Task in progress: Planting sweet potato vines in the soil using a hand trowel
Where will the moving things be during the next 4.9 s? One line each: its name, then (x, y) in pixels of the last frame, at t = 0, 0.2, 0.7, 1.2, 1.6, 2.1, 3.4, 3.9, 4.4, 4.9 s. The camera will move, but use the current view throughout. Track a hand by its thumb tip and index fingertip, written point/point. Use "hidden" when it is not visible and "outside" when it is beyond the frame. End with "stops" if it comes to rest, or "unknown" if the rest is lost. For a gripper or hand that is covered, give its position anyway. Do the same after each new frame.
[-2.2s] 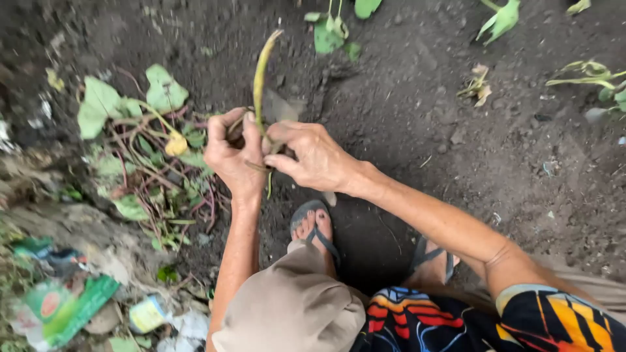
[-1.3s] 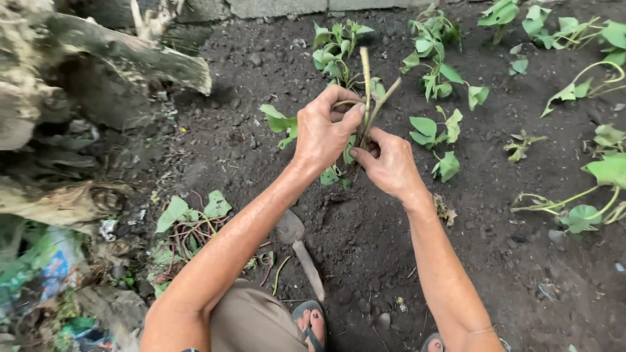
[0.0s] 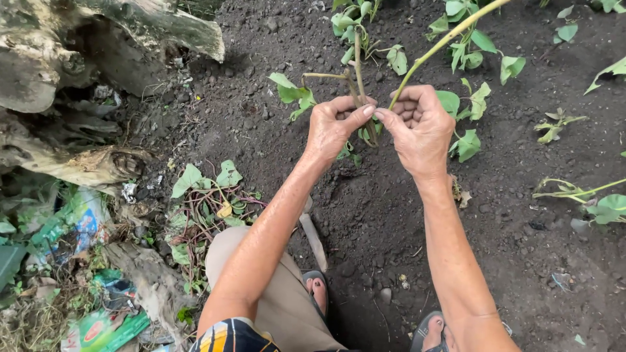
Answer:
bunch of brown vine cuttings: (360, 98) (358, 93) (357, 83) (354, 81) (346, 76) (361, 86) (389, 118) (372, 98) (375, 97) (351, 83)
yellow-green vine cutting: (435, 47) (439, 42) (437, 41) (422, 48) (421, 71) (393, 98) (395, 137) (414, 139) (413, 143) (401, 31)
left hand: (377, 106)/(372, 99) (376, 105)/(371, 97) (375, 99)/(367, 91) (371, 94)/(364, 87) (364, 88)/(360, 87) (374, 97)/(377, 89) (393, 143)/(394, 137) (382, 112)/(382, 110) (386, 115)/(383, 110) (373, 97)/(371, 93)
right hand: (379, 106)/(396, 93) (382, 104)/(398, 94) (389, 104)/(399, 94) (395, 108)/(398, 99) (401, 111)/(400, 100) (398, 132)/(384, 128) (419, 103)/(413, 77) (436, 99)/(436, 82) (443, 103)/(440, 91) (445, 89)/(452, 83)

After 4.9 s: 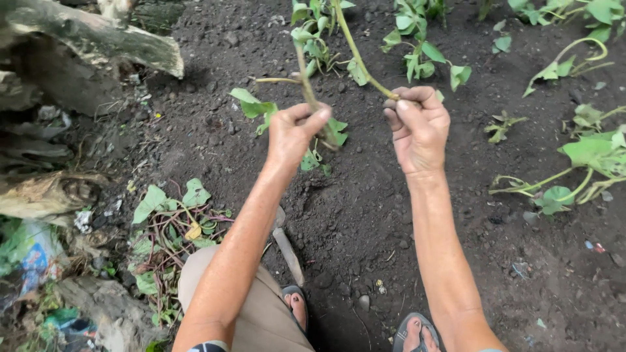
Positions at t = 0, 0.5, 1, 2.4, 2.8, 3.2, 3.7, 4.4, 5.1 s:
bunch of brown vine cuttings: (311, 100) (317, 98) (314, 94) (325, 96) (319, 152) (316, 181) (275, 171) (276, 186) (251, 188)
yellow-green vine cutting: (354, 49) (311, 61) (321, 61) (345, 67) (325, 122) (315, 150) (318, 158) (280, 171) (256, 199)
right hand: (400, 102)/(406, 97) (349, 118)/(356, 114) (339, 121)/(345, 119) (336, 126)/(343, 120) (306, 145)/(312, 142) (315, 184)/(318, 181) (316, 190)/(319, 187) (295, 197)/(296, 193) (278, 200)/(275, 194)

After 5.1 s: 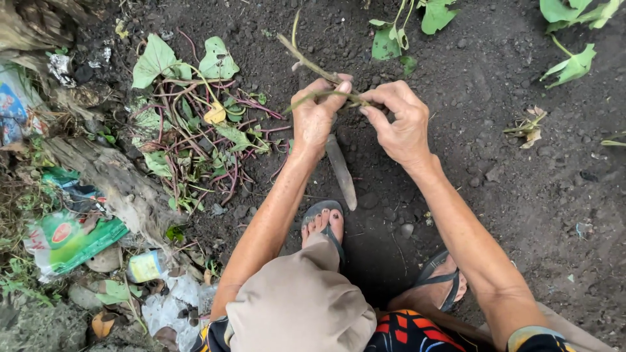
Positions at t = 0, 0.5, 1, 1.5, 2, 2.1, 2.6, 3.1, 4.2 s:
bunch of brown vine cuttings: (325, 74) (336, 81) (354, 69) (328, 79) (354, 80) (351, 82) (361, 74) (360, 71) (368, 74)
yellow-green vine cutting: (333, 94) (385, 49) (377, 47) (386, 43) (362, 64) (360, 62) (376, 58) (378, 57) (412, 57)
left hand: (351, 79)/(350, 79) (357, 94)/(356, 86) (363, 95)/(355, 78) (350, 93)/(346, 83) (366, 108)/(362, 93) (368, 110)/(363, 93) (368, 101)/(365, 84) (357, 104)/(361, 97) (375, 91)/(368, 85)
right hand: (363, 102)/(364, 92) (377, 91)/(369, 91) (371, 96)/(368, 93) (371, 91)/(372, 81) (365, 110)/(372, 100) (367, 112)/(371, 102) (372, 105)/(372, 100) (431, 44)/(423, 31) (391, 96)/(389, 92)

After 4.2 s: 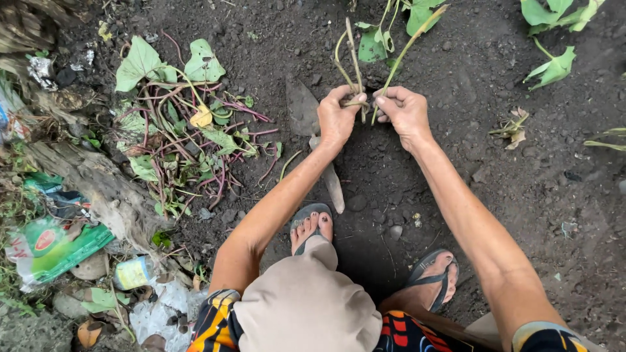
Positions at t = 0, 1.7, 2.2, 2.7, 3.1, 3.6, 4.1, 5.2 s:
bunch of brown vine cuttings: (356, 76) (392, 64) (392, 63) (367, 50) (369, 71) (354, 88) stops
yellow-green vine cutting: (399, 59) hidden (415, 48) (394, 34) (405, 46) (378, 56) (365, 58) (358, 64)
left hand: (364, 92)/(356, 87) (405, 88)/(403, 69) (410, 91)/(402, 74) (374, 77)/(369, 59) (377, 85)/(367, 82) (361, 100)/(357, 93) (359, 101)/(359, 84) (360, 92)/(361, 86)

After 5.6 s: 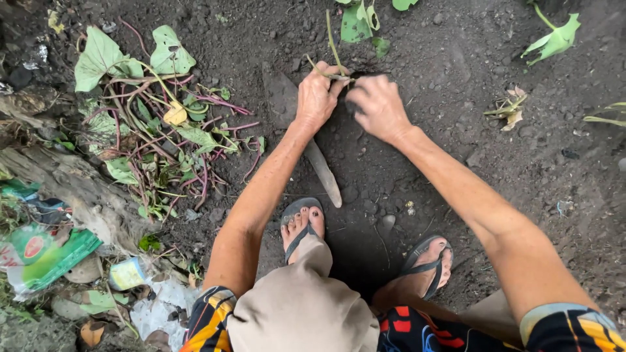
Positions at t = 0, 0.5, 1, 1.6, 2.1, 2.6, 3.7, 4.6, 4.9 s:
small green leaf: (380, 46) (380, 46) (380, 46) (380, 46) (380, 46) (380, 46) (381, 42) (453, 23) (453, 23)
right hand: (358, 109)/(352, 97) (412, 138)/(430, 130) (361, 87)/(368, 79) (379, 80)/(375, 65) (367, 93)/(370, 67) (349, 89)/(352, 68) (379, 48)/(367, 38) (356, 63)/(345, 61) (343, 106)/(355, 65)

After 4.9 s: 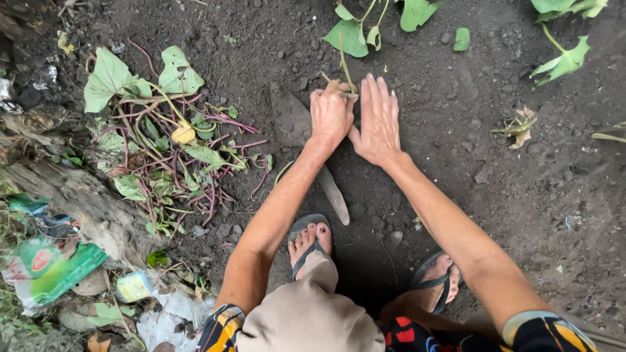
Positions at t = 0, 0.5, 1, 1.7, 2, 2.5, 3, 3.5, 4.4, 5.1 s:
yellow-green vine cutting: (344, 63) (368, 73) stops
left hand: (355, 95)/(351, 94) (336, 95)/(334, 65) (347, 129)/(336, 90) (366, 142)/(348, 95) (359, 148)/(352, 108) (356, 155)/(357, 114) (342, 119)/(342, 98) (351, 131)/(347, 97) (347, 172)/(346, 153) (282, 188)/(274, 183)
right hand: (350, 122)/(362, 82) (348, 93)/(352, 86) (351, 111)/(351, 90) (363, 126)/(357, 95) (372, 111)/(367, 93) (373, 111)/(371, 97) (376, 109)/(373, 98) (366, 108)/(367, 100) (348, 158)/(347, 147) (323, 162)/(306, 157)

